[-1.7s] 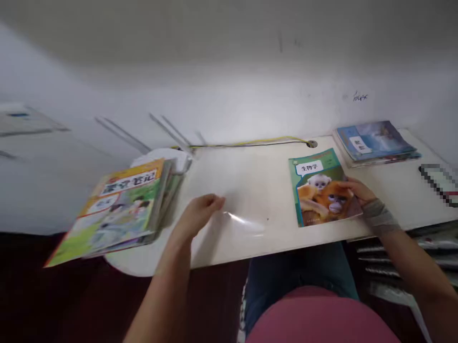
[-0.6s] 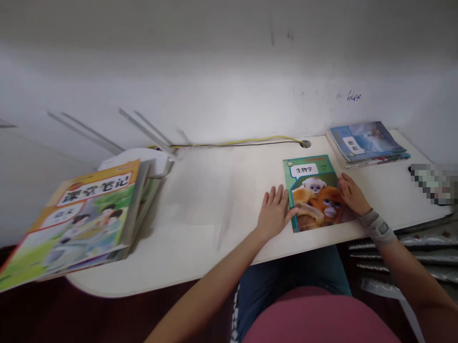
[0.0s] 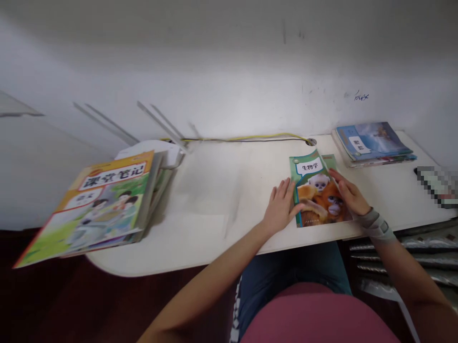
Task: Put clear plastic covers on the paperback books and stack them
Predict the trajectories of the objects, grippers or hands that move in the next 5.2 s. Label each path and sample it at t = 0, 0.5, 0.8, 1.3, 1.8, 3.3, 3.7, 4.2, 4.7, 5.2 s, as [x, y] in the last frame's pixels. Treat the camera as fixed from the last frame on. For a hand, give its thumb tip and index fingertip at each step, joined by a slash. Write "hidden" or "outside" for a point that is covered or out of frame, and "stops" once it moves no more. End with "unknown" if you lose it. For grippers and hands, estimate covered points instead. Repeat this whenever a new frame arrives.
green biology book with monkeys: [318, 190] [306, 190] [304, 190] [304, 190] [300, 193] stops
clear plastic book cover: [268, 189] [255, 192] [252, 194] [252, 196] stops
left hand: [304, 204]/[295, 183] [259, 201]/[256, 185] [255, 201]/[251, 183] [261, 206]/[253, 185] [260, 204]/[256, 186] [261, 207]/[261, 194] stops
right hand: [339, 183]/[329, 172] [277, 208]/[274, 192] [270, 209]/[268, 194] [262, 215]/[262, 197] [266, 223]/[257, 209] [267, 235]/[261, 224] [277, 176]/[280, 161] [279, 180]/[280, 165] [280, 235]/[272, 221] [282, 183]/[286, 164]

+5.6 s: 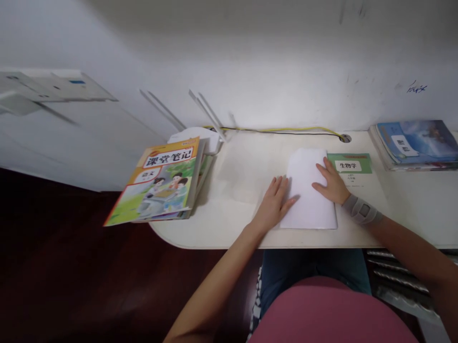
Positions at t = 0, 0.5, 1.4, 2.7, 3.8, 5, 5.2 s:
clear plastic book cover: [285, 188] [284, 189] [283, 190] [284, 190] [282, 189] [328, 184] [339, 187]
left hand: [293, 201]/[289, 179] [295, 203]/[292, 184] [293, 201]/[289, 179] [284, 194]/[279, 174] [263, 188]/[250, 172] [318, 198]/[327, 192] [337, 214]/[334, 187]
right hand: [313, 184]/[314, 165] [319, 187]/[313, 174] [313, 231]/[310, 196] [304, 176]/[312, 157] [305, 218]/[299, 194] [348, 226]/[339, 214] [365, 218]/[360, 212]

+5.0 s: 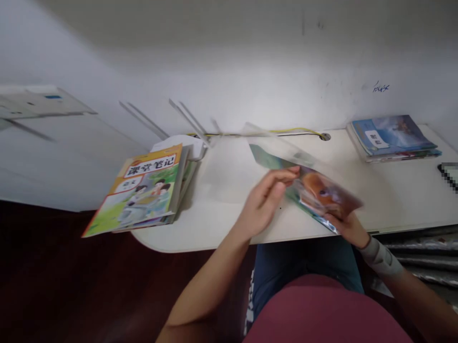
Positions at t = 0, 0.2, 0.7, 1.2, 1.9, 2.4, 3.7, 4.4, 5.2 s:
green biology book with monkeys: [308, 189] [314, 187] [315, 185] [316, 185] [316, 187] [321, 184] [313, 185] [303, 179] [308, 181]
clear plastic book cover: [301, 176] [317, 181] [318, 179] [321, 180] [317, 182] [323, 178] [314, 183] [303, 178] [308, 180]
left hand: [282, 185]/[293, 181] [315, 205]/[312, 181] [320, 198]/[319, 169] [310, 175]/[293, 149] [293, 166]/[285, 158] [293, 168]/[279, 151] [287, 151]/[286, 150] [308, 165]/[303, 157] [295, 165]/[289, 156]
right hand: [326, 216]/[318, 206] [342, 207]/[338, 202] [357, 169]/[359, 175] [364, 154]/[360, 157] [300, 157]/[293, 155] [313, 134]/[315, 141] [348, 161]/[346, 161] [335, 150]/[332, 148] [324, 163]/[327, 152]

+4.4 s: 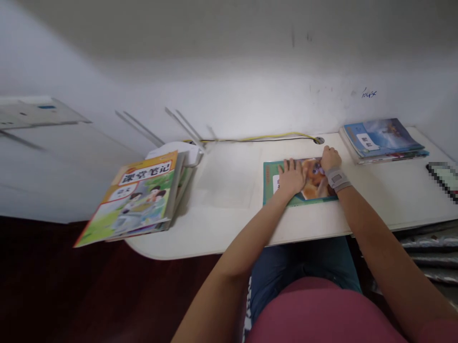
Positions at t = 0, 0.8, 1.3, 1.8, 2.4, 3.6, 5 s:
left hand: [304, 169]/[298, 161] [290, 169]/[284, 161] [296, 172]/[291, 161] [269, 167]/[265, 159] [270, 159]/[273, 153] [305, 169]/[300, 159] [269, 167]/[271, 172]
right hand: [330, 153]/[327, 151] [319, 166]/[322, 156] [304, 174]/[304, 162] [314, 168]/[313, 160] [318, 161]/[316, 155] [318, 156]/[323, 151] [319, 169]/[320, 158]

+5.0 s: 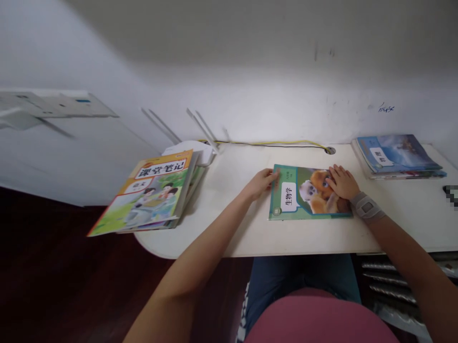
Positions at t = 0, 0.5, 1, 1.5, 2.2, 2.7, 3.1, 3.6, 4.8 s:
green biology book with monkeys: [310, 192] [311, 190] [314, 172] [397, 146] [390, 149] stops
clear plastic book cover: [310, 192] [311, 190] [314, 172] [397, 146] [390, 149] stops
clear plastic book cover: [232, 179] [232, 179] [232, 179] [232, 179] [232, 179] [232, 185] [235, 184] [289, 162] [263, 205]
left hand: [280, 173]/[281, 178] [274, 198]/[275, 194] [274, 179]/[280, 167] [370, 152]/[372, 142] [334, 156]/[334, 147] [256, 191]/[245, 180] [254, 190]/[251, 192] [293, 179]/[297, 183] [206, 193]/[201, 182]

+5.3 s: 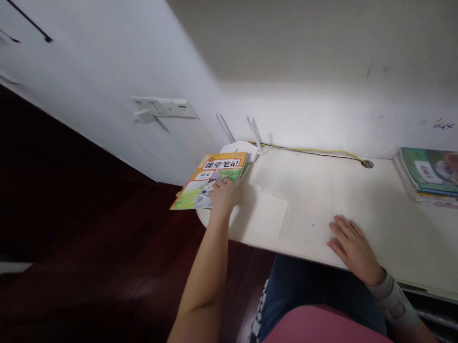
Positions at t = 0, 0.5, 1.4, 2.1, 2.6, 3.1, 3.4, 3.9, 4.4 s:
yellow class notes workbook: hidden hidden [332, 213] [308, 204] [300, 204] [301, 203] [306, 202] [312, 201] [315, 200]
right hand: [330, 242]/[328, 226] [333, 240]/[331, 222] [368, 232]/[364, 218] [365, 232]/[362, 218] [356, 230]/[354, 217] [355, 230]/[353, 217] [329, 230]/[323, 211] [331, 199]/[323, 188] [341, 204]/[329, 196]

